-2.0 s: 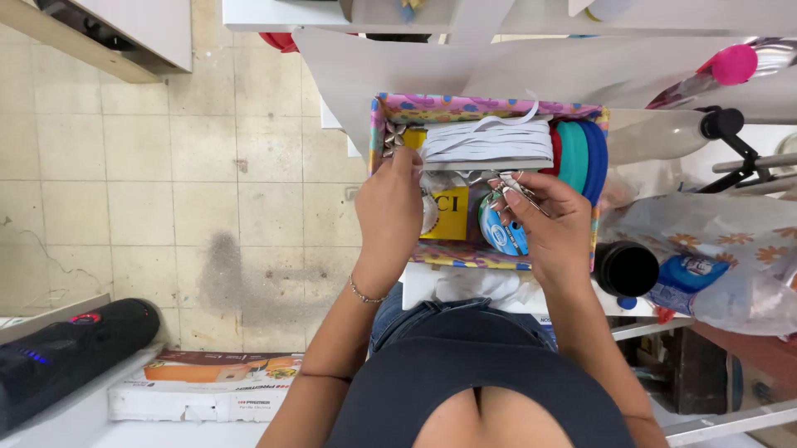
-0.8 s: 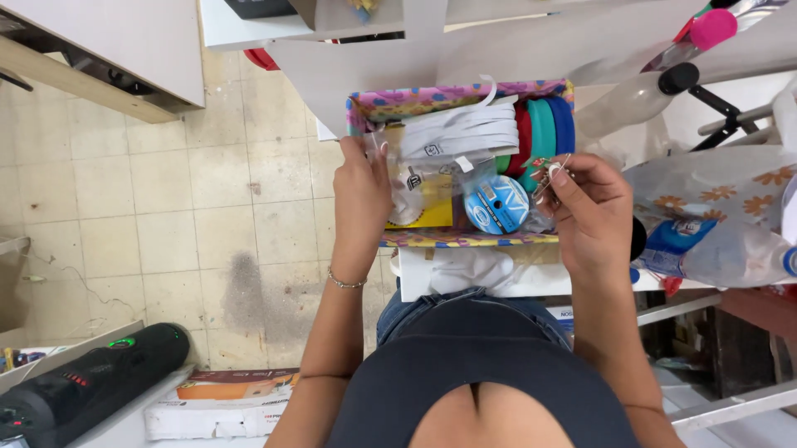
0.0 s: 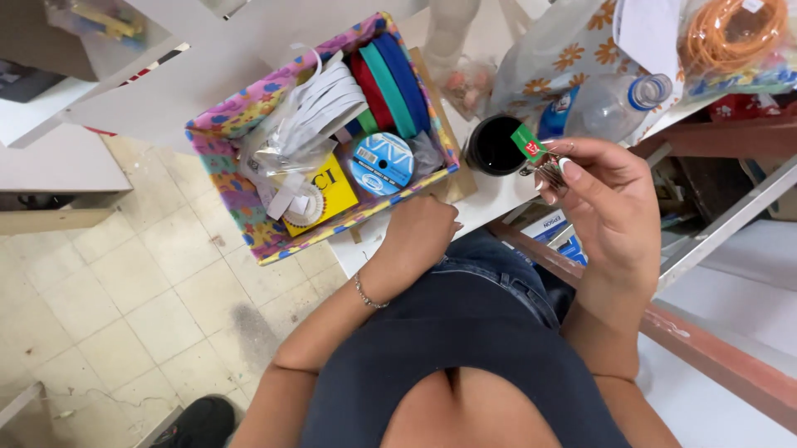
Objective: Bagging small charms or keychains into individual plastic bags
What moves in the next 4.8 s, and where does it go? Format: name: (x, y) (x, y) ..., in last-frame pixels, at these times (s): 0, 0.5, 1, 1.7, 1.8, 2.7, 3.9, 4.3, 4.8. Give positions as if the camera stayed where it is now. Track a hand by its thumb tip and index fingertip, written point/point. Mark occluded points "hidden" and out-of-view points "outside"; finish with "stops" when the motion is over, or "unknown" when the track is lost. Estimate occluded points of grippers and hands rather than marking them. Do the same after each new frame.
bunch of safety pins with green tags: (543, 162) (529, 177) (433, 192) (371, 188) (367, 185) (396, 191) (418, 181) (445, 186) (353, 197)
small clear plastic bag with white sticker: hidden (439, 159) (367, 172) (264, 148) (249, 144) (326, 155) (303, 221) (308, 233) (289, 187)
left hand: (458, 227)/(442, 228) (437, 196)/(443, 165) (376, 200)/(318, 162) (311, 211)/(285, 210) (302, 223)/(275, 217) (320, 309)/(306, 299) (198, 238)/(236, 236) (212, 255)/(249, 266) (211, 203)/(240, 227)
right hand: (565, 168)/(556, 149) (549, 178)/(539, 160) (437, 194)/(428, 177) (375, 185)/(365, 168) (374, 181)/(364, 166) (400, 184)/(394, 168) (429, 177)/(426, 158) (464, 173)/(457, 163) (357, 202)/(353, 184)

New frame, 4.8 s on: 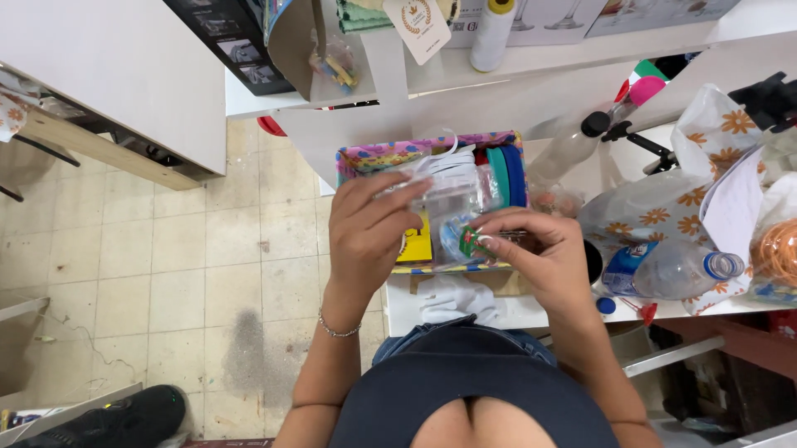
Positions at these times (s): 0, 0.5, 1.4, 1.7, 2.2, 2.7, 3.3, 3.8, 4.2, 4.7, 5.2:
bunch of safety pins with green tags: (479, 241) (488, 246) (505, 255) (511, 252) (458, 267) (465, 250) (503, 261) (508, 249) (512, 240) stops
small clear plastic bag with white sticker: (451, 214) (477, 223) (437, 217) (467, 228) (445, 238) (449, 228) (456, 236) (462, 218) (463, 221) stops
left hand: (420, 200)/(415, 224) (461, 234)/(473, 216) (412, 192)/(410, 189) (469, 230)/(466, 222) (440, 207)/(439, 198) (427, 225)/(435, 211) (436, 234)/(441, 225) (456, 238)/(463, 238) (468, 244)/(459, 244) (448, 231)/(455, 228) (449, 223)/(465, 227)
right hand: (482, 246)/(483, 233) (455, 251)/(448, 250) (462, 241)/(454, 239) (466, 244)/(462, 239) (465, 261)/(461, 260) (472, 248)/(470, 244) (473, 249)/(462, 225) (487, 238)/(469, 238) (498, 232)/(475, 232) (501, 238)/(478, 240) (494, 238)/(477, 246)

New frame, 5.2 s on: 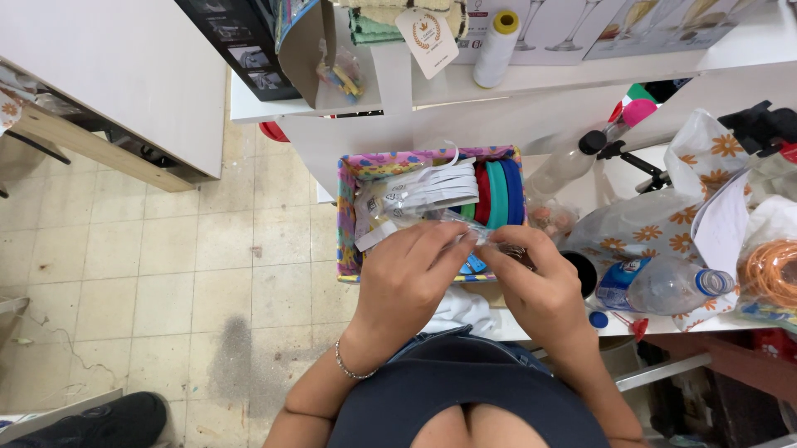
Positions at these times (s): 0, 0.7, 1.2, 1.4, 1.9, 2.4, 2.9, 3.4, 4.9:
bunch of safety pins with green tags: (516, 255) (509, 251) (484, 255) (494, 246) (507, 237) (494, 242) (501, 230) (485, 243) (493, 248)
small clear plastic bag with white sticker: (473, 234) (473, 241) (477, 254) (483, 264) (473, 250) (477, 254) (477, 253) (466, 254) (476, 264)
left hand: (455, 232)/(471, 237) (451, 237)/(465, 229) (461, 260)/(474, 231) (469, 262)/(475, 237) (444, 241)/(456, 231) (467, 247)/(465, 232) (452, 239)/(453, 238) (455, 243)/(460, 239) (463, 277)/(471, 252)
right hand: (498, 248)/(480, 256) (492, 251)/(477, 254) (496, 261)/(494, 250) (501, 248)/(506, 238) (518, 224)/(520, 215) (501, 229)/(508, 217) (513, 234)/(506, 214) (469, 257)/(472, 231) (502, 241)/(503, 242)

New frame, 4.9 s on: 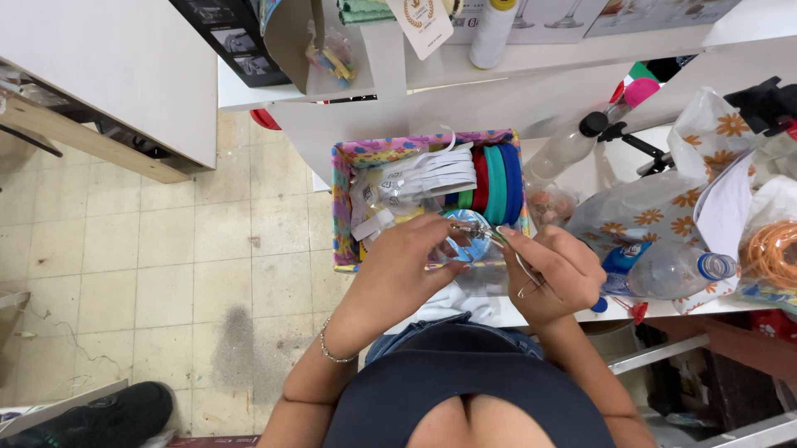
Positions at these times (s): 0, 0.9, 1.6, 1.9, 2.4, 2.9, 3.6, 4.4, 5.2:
bunch of safety pins with green tags: (491, 236) (473, 238) (491, 252) (498, 258) (523, 276) (508, 267) (480, 241) (525, 258) (511, 243)
small clear plastic bag with white sticker: (473, 253) (471, 247) (472, 249) (475, 256) (477, 235) (480, 226) (470, 215) (498, 232) (487, 245)
left hand: (461, 266)/(469, 241) (455, 252)/(462, 213) (446, 255)/(482, 242) (442, 249)/(475, 229) (463, 241)/(483, 206) (493, 268)/(470, 161) (465, 200)/(482, 197) (485, 227)/(497, 228) (481, 228)/(487, 227)
right hand: (501, 229)/(501, 230) (506, 236)/(490, 239) (467, 252)/(475, 264) (482, 235)/(490, 224) (494, 242)/(504, 222) (482, 238)/(491, 236) (487, 241)/(462, 234) (553, 196)/(503, 190) (529, 216)/(484, 213)

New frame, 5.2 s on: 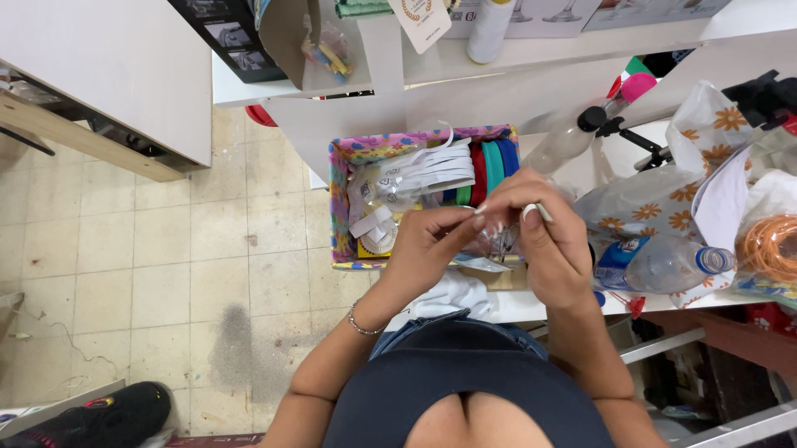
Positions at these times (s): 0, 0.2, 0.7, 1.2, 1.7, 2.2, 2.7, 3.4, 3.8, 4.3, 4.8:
bunch of safety pins with green tags: (513, 236) (503, 235) (495, 234) (497, 223) (497, 223) (471, 219) (460, 209) (471, 217) (490, 217) (485, 223) (469, 240)
small clear plastic bag with white sticker: (488, 239) (481, 238) (483, 232) (486, 228) (484, 232) (467, 227) (452, 214) (462, 211) (474, 226) (473, 233) (460, 248)
left hand: (481, 222)/(487, 222) (482, 208)/(502, 227) (478, 205)/(495, 218) (478, 220)/(484, 209) (467, 213)/(480, 196) (466, 206)/(467, 184) (455, 201)/(447, 169) (450, 197)/(462, 181) (471, 222)/(456, 173) (478, 232)/(474, 199) (442, 242)/(440, 209)
right hand: (532, 209)/(486, 207) (513, 207)/(475, 173) (508, 206)/(510, 190) (507, 213)/(518, 197) (512, 218)/(526, 208) (479, 212)/(487, 211) (466, 210)/(465, 203) (477, 215)/(487, 202) (491, 217)/(506, 213) (484, 222)/(490, 223) (475, 241)/(481, 243)

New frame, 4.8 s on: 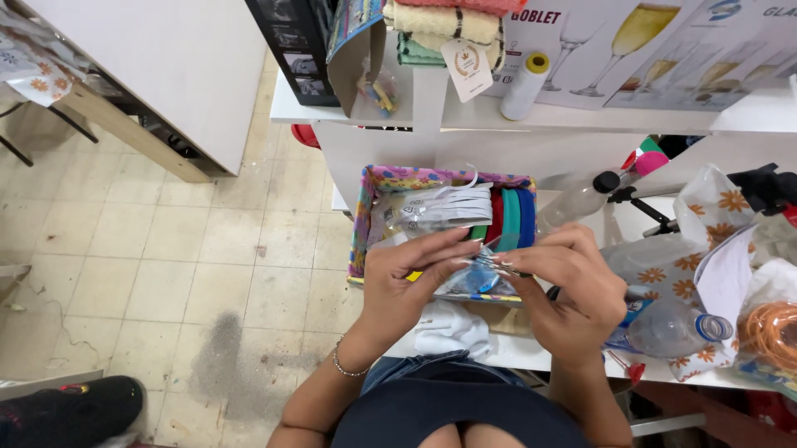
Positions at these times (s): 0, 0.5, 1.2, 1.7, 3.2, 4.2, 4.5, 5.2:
bunch of safety pins with green tags: (491, 260) (466, 280) (462, 277) (458, 270) (480, 271) (497, 262) (490, 272) (486, 270)
small clear plastic bag with white sticker: (482, 266) (463, 286) (462, 283) (462, 277) (481, 272) (480, 268) (479, 276) (479, 280)
left hand: (466, 260)/(468, 230) (451, 282)/(452, 263) (454, 276)/(458, 258) (454, 268)/(461, 253) (457, 278)/(474, 270) (451, 287)/(464, 279) (449, 287)/(461, 281) (458, 290)/(461, 279)
right hand: (496, 261)/(502, 263) (472, 279)/(473, 277) (474, 271)/(468, 278) (467, 266)/(471, 273) (480, 272)/(482, 265) (519, 261)/(526, 258) (510, 266)/(525, 260) (498, 270)/(513, 263)

